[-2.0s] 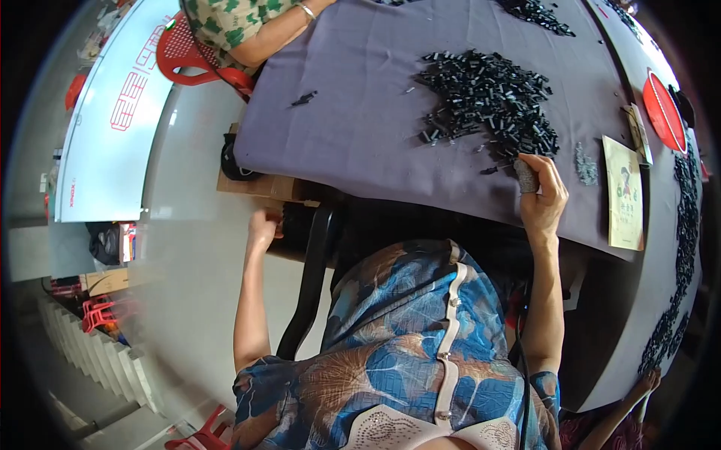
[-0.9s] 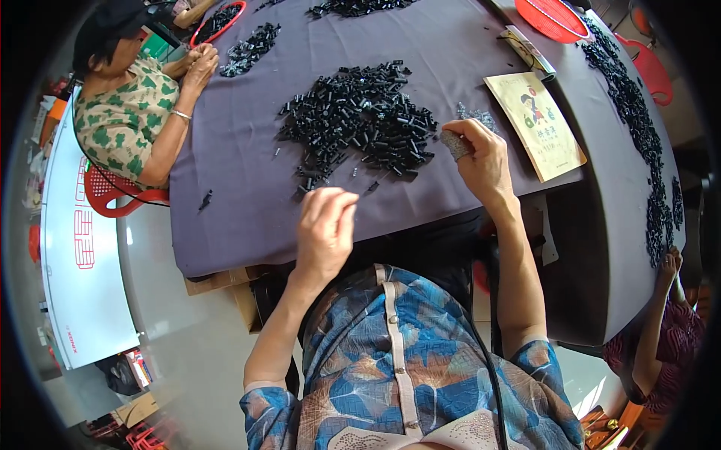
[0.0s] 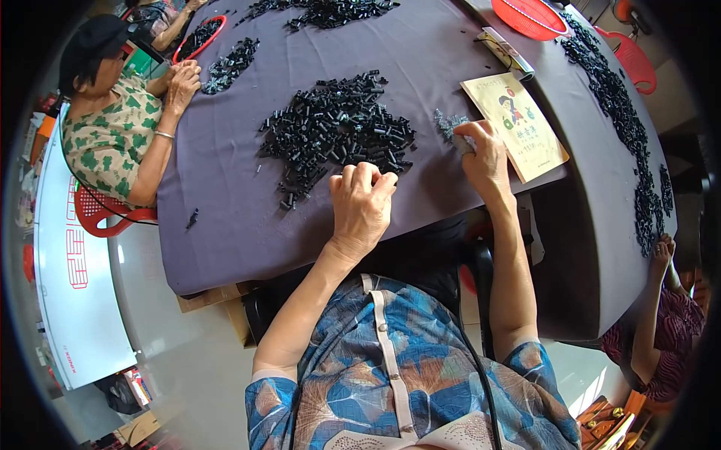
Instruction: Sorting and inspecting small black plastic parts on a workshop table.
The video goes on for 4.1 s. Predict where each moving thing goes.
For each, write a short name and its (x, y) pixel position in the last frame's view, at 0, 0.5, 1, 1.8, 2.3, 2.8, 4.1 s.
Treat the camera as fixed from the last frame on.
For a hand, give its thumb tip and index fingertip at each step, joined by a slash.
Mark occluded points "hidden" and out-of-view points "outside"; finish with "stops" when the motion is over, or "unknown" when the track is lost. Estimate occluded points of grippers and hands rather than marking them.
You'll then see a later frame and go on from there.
small black plastic tube: hidden hidden hidden hidden hidden (364, 175) (330, 194)
left hand: (391, 190)/(394, 181) (381, 189)/(381, 182) (380, 190)/(381, 180) (381, 189)/(380, 179) (380, 186)/(376, 178) (369, 179)/(365, 168) (320, 186)/(322, 180)
right hand: (464, 142)/(458, 130) (461, 148)/(450, 134) (457, 152)/(439, 135) (458, 152)/(446, 139) (452, 150)/(442, 136) (436, 159)/(419, 139) (382, 201)/(359, 183)

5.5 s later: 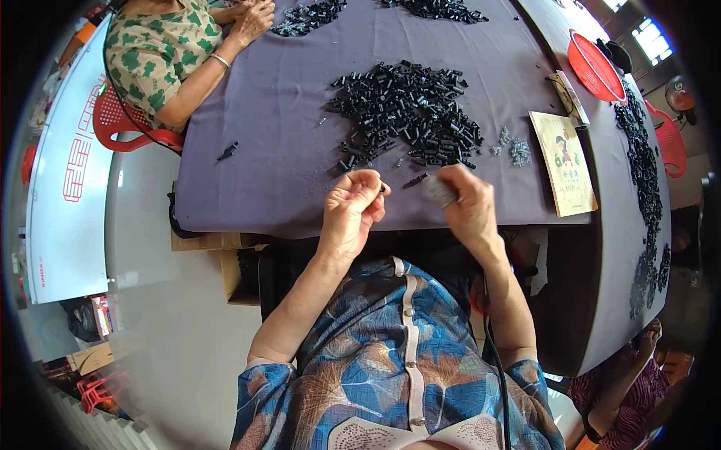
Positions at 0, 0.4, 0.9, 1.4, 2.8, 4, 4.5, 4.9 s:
small black plastic tube: (382, 188) (360, 176) (364, 177) (364, 177) (361, 182) (372, 179) stops
left hand: (372, 179)/(375, 178) (350, 167)/(357, 167) (351, 169)/(359, 168) (351, 168)/(360, 167) (352, 172)/(358, 170) (361, 172)/(365, 170) (364, 173)/(373, 165) (365, 173)/(373, 166)
right hand: (434, 188)/(439, 178) (453, 184)/(447, 168) (447, 195)/(427, 171) (459, 181)/(443, 161) (465, 193)/(458, 170) (446, 196)/(434, 176) (451, 198)/(438, 176) (454, 185)/(450, 171)

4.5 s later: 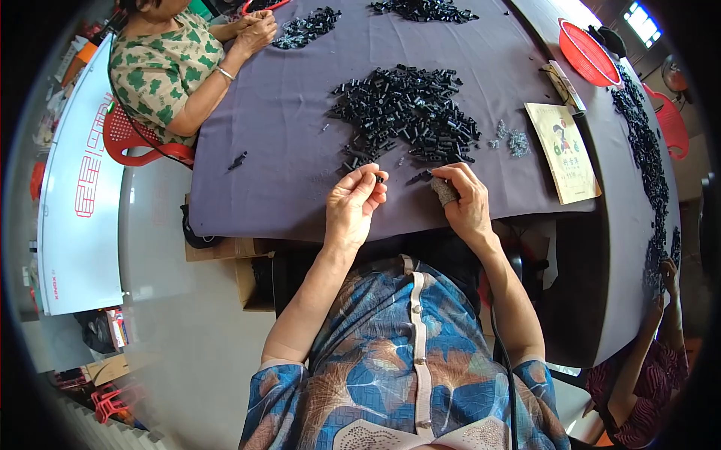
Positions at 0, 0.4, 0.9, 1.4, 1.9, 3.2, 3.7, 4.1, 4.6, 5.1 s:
small black plastic tube: (379, 180) (379, 179) (380, 179) (380, 179) (390, 188) (395, 184) (395, 184) (396, 188) stops
small black plastic insert: (413, 179) (413, 179) (411, 182) (409, 184) (397, 188) (402, 185) (399, 187) (398, 190) hidden hidden
left hand: (368, 173)/(375, 166) (369, 173)/(375, 166) (370, 173)/(377, 166) (368, 172)/(374, 167) (381, 178)/(383, 179) (389, 184)/(390, 181) (386, 185)/(387, 176) (392, 189)/(391, 179) (391, 190)/(391, 179) (388, 185)/(384, 170)
right hand: (453, 193)/(438, 172) (456, 180)/(450, 167) (442, 183)/(425, 162) (427, 192)/(420, 173) (404, 200)/(406, 188) (424, 202)/(412, 190) (419, 202)/(409, 190) (410, 197)/(409, 191) (404, 198)/(405, 191) (399, 206)/(408, 187)

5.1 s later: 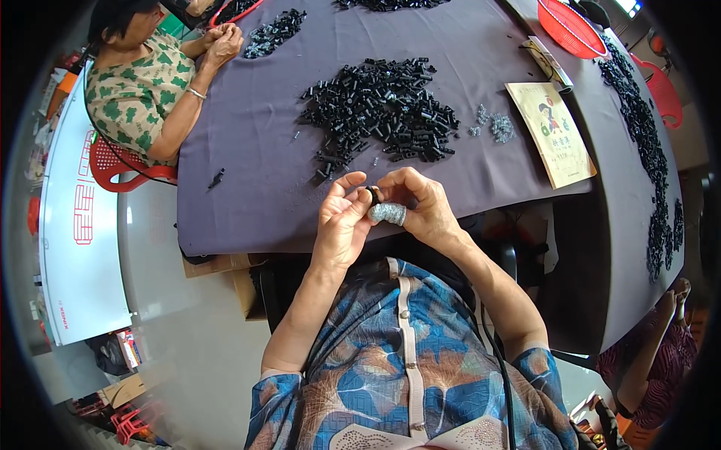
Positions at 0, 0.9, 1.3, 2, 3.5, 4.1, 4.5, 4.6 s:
left hand: (365, 189)/(359, 173) (370, 202)/(374, 178) (373, 200)/(374, 176) (371, 195)/(370, 176) (259, 279)/(259, 282) (348, 139)/(348, 131) (343, 142)/(340, 139) (343, 143)/(341, 140)
right hand: (378, 209)/(385, 189) (370, 222)/(376, 199) (372, 217)/(374, 197) (368, 216)/(371, 195) (408, 172)/(406, 170) (396, 182)/(398, 176) stops

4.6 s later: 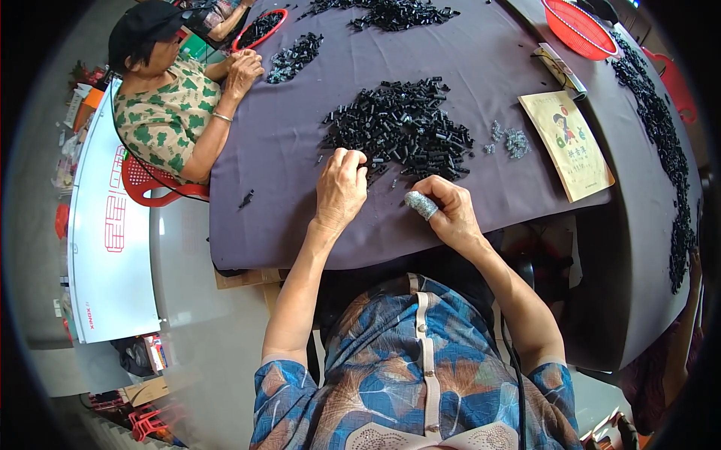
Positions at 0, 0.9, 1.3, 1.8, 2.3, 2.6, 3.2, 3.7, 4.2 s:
small black plastic tube: hidden hidden (376, 170) (381, 202) (377, 200) (376, 199) (389, 207) hidden hidden
left hand: (363, 165)/(361, 162) (380, 176)/(383, 174) (375, 175)/(372, 170) (383, 204)/(377, 196) (382, 200)/(377, 192) (381, 202)/(377, 196) (384, 196)/(385, 196) (388, 197)/(387, 204) (386, 204)/(385, 206)
right hand: (414, 202)/(416, 196) (412, 202)/(415, 197) (415, 202)/(415, 194) (426, 201)/(411, 187) (407, 187)/(403, 181) (414, 203)/(398, 188) (416, 217)/(402, 203) (404, 219)/(401, 205) (401, 219)/(405, 207)

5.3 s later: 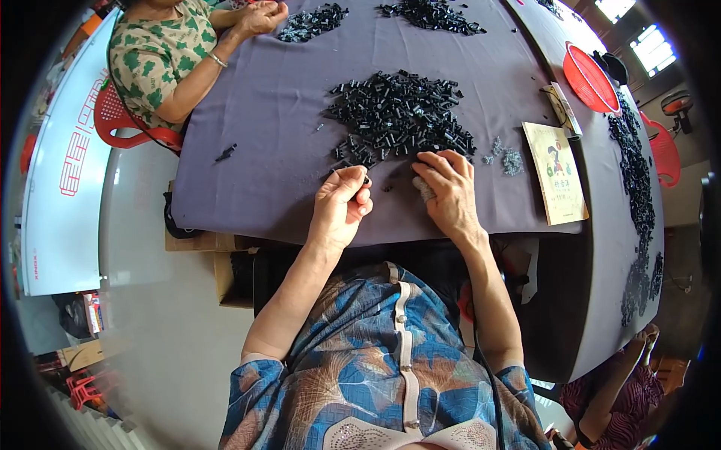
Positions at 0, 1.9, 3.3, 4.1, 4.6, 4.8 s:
small black plastic tube: (366, 181) (368, 181) (376, 183) (380, 187) stops
left hand: (355, 171)/(362, 170) (356, 170)/(364, 170) (367, 174)/(368, 172) (372, 178)/(372, 177) (376, 184)/(377, 177) (380, 187)/(379, 180)
right hand: (430, 188)/(417, 165) (432, 189)/(424, 172) (388, 203)/(391, 194) (394, 207)/(392, 193) (407, 208)/(397, 190) (407, 209)/(396, 192)

